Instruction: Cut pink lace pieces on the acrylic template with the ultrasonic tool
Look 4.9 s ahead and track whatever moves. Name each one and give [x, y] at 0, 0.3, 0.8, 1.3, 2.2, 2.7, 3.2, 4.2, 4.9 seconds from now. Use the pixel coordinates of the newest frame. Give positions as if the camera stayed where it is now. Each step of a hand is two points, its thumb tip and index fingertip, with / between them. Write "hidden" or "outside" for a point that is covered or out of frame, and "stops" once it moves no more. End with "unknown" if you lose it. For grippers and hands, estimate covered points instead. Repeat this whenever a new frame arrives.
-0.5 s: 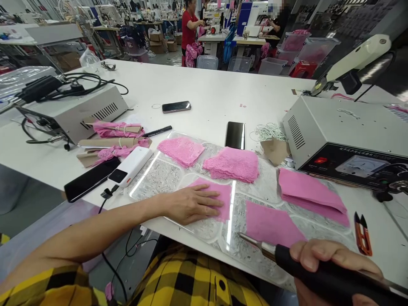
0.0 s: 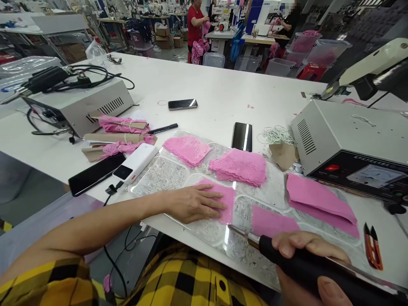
black handheld ultrasonic tool: [322, 276] [322, 273] [322, 273] [316, 267] hidden hidden hidden [204, 205] [214, 204]
left hand: [209, 219]/[222, 221] [206, 217]/[220, 223] [205, 216]/[219, 224] [204, 216]/[216, 224] [190, 201]/[205, 208] [174, 192]/[193, 197] [176, 192]/[195, 195] stops

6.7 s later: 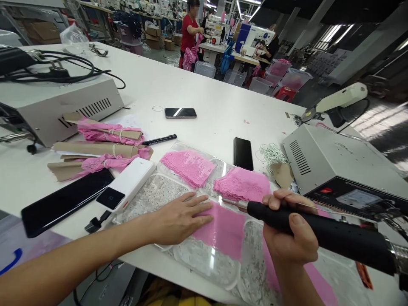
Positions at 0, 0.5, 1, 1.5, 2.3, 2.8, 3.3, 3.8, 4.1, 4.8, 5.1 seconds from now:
black handheld ultrasonic tool: [316, 229] [325, 234] [386, 260] [383, 254] [374, 249] [370, 249] [365, 249] [337, 242] [340, 245] [293, 226] [292, 224]
left hand: [202, 228]/[214, 217] [204, 227]/[217, 220] [234, 248]/[242, 234] [231, 247]/[245, 234] [234, 250]/[245, 235] [236, 249]/[244, 236] [237, 248]/[244, 235] [237, 254]/[245, 236] [211, 237]/[219, 226] [194, 244]/[200, 230] [185, 245]/[194, 231]
right hand: [292, 215]/[289, 201] [301, 219]/[298, 205] [340, 234]/[340, 219] [338, 231]/[335, 217] [329, 227]/[322, 215] [325, 228]/[320, 216] [319, 226]/[314, 219] [322, 233]/[322, 224] [330, 236]/[326, 222] [268, 211]/[266, 203] [265, 210]/[264, 202]

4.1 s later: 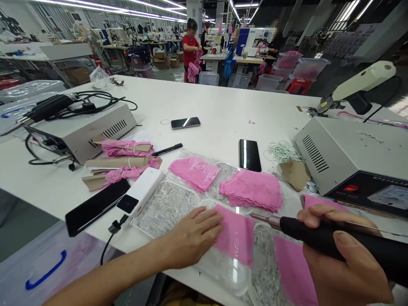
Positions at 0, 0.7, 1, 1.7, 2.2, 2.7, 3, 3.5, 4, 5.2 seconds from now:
black handheld ultrasonic tool: [347, 245] [289, 224] [288, 222] [277, 223] [268, 222] [255, 226] [248, 228] [243, 230] [333, 238] [350, 244]
left hand: [216, 239]/[224, 228] [200, 246]/[206, 232] [191, 246]/[199, 233] [187, 251]/[196, 237] [185, 254]/[194, 239] [184, 259]/[193, 245] [184, 260]/[193, 245] [184, 260]/[193, 245] [193, 242]/[206, 233] [207, 236]/[218, 223]
right hand: [336, 235]/[330, 220] [265, 210]/[263, 203] [262, 209]/[261, 202] [259, 213]/[255, 206] [255, 215]/[252, 209] [245, 220]/[242, 214] [239, 221]/[236, 214] [229, 222]/[229, 217] [305, 221]/[300, 212] [319, 227]/[313, 218]

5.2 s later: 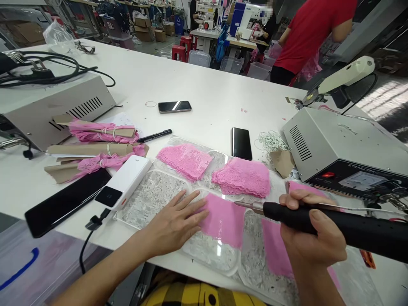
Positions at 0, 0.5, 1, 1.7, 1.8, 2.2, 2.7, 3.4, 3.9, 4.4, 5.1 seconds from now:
black handheld ultrasonic tool: [338, 226] [337, 224] [369, 240] [371, 237] [372, 236] [387, 248] [378, 250] [395, 260] [380, 258] outside outside
left hand: [199, 225]/[210, 212] [197, 224]/[210, 210] [231, 236]/[241, 226] [240, 233]/[245, 222] [239, 233]/[245, 222] [237, 233]/[245, 223] [237, 234]/[245, 224] [241, 238]/[242, 222] [244, 243]/[242, 224] [244, 242]/[245, 225] [278, 254]/[279, 240]
right hand: [310, 212]/[304, 204] [303, 209]/[300, 203] [327, 218]/[323, 211] [330, 215]/[325, 208] [330, 215]/[325, 207] [342, 227]/[338, 217] [338, 232]/[331, 223] [355, 243]/[349, 231] [345, 244]/[332, 230] [368, 245]/[359, 235] [389, 240]/[379, 227]

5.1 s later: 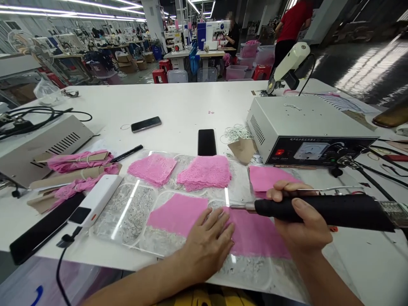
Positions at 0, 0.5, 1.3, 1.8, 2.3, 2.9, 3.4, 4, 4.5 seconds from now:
black handheld ultrasonic tool: [322, 211] [312, 209] [315, 217] [309, 218] [315, 222] [342, 222] [387, 229] [378, 228] [356, 226]
left hand: [233, 239]/[235, 226] [232, 239]/[235, 226] [235, 264]/[235, 246] [236, 270]/[234, 250] [237, 271]/[236, 250] [235, 257]/[237, 244] [226, 231]/[232, 220] stops
right hand: [294, 201]/[289, 192] [286, 201]/[280, 191] [294, 209]/[287, 201] [286, 210]/[282, 204] [295, 218]/[284, 211] [321, 215]/[310, 205] [357, 217]/[348, 205] [349, 217]/[343, 208] [338, 218]/[331, 208]

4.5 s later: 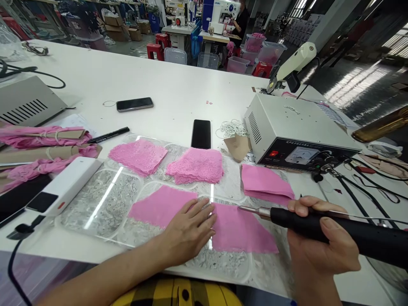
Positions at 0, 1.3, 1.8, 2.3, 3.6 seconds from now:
black handheld ultrasonic tool: [341, 233] [325, 228] outside [400, 273] outside
right hand: [325, 224]/[319, 213] [299, 216]/[296, 206] [388, 265]/[377, 248] [369, 254]/[360, 239] [380, 264]/[371, 251]

